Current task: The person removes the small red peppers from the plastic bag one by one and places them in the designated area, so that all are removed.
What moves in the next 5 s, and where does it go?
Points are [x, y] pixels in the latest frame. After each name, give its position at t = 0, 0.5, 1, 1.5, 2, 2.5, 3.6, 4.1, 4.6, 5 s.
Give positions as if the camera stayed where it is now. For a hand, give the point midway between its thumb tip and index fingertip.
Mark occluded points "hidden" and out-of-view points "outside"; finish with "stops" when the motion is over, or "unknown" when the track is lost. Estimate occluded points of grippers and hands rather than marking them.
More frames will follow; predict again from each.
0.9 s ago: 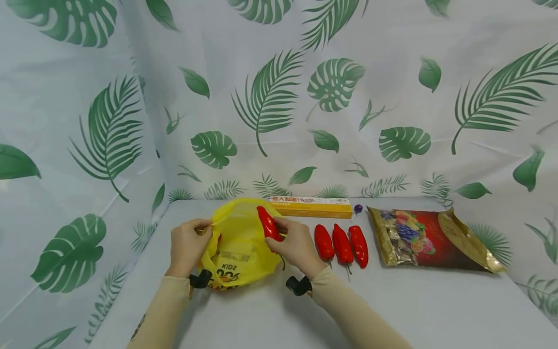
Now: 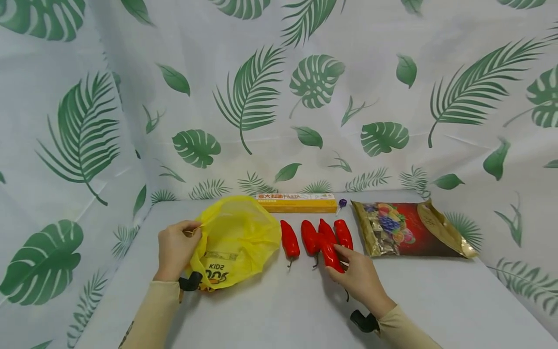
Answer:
red pepper: [330, 254] [354, 264] [356, 279] stops
right hand: [339, 257] [362, 269] [364, 280] [361, 282] [359, 272] [308, 250] [211, 246] unknown

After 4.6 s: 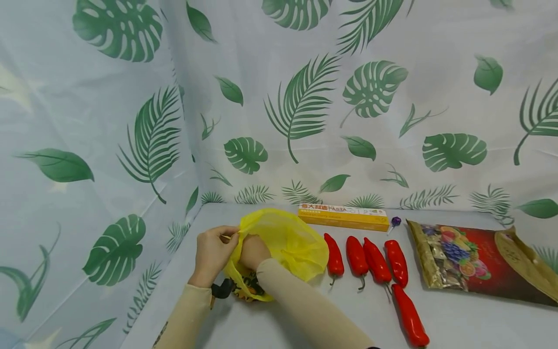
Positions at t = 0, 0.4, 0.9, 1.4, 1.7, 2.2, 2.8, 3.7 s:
red pepper: [247, 245] [247, 246] [256, 246] [268, 254] [276, 258] [317, 269] [372, 294] [380, 311]
yellow plastic bag: [282, 244] [282, 244] [277, 243] [279, 244] [276, 245] [274, 251] stops
right hand: [250, 250] [256, 248] [263, 242] [273, 245] [282, 248] [324, 257] [379, 285] [387, 301]

